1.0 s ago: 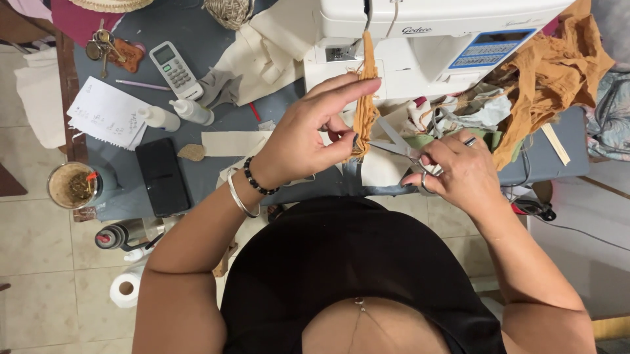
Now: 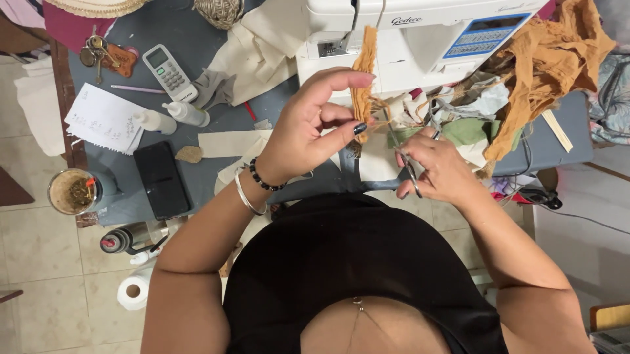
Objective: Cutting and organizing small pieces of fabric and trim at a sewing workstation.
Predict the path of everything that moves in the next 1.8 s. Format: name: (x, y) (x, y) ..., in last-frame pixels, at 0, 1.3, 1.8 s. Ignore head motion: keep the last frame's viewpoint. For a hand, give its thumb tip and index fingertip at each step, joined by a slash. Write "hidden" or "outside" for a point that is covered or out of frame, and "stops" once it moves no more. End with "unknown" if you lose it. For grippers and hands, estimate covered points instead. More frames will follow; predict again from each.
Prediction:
orange fabric strip: (362, 93) (372, 105) (375, 108)
metal scissors: (401, 150) (387, 150) (439, 117)
left hand: (355, 126)/(367, 79) (350, 136)/(367, 83) (371, 124)/(381, 95)
right hand: (397, 200)/(400, 166) (382, 163)/(416, 155) (401, 148)/(390, 137)

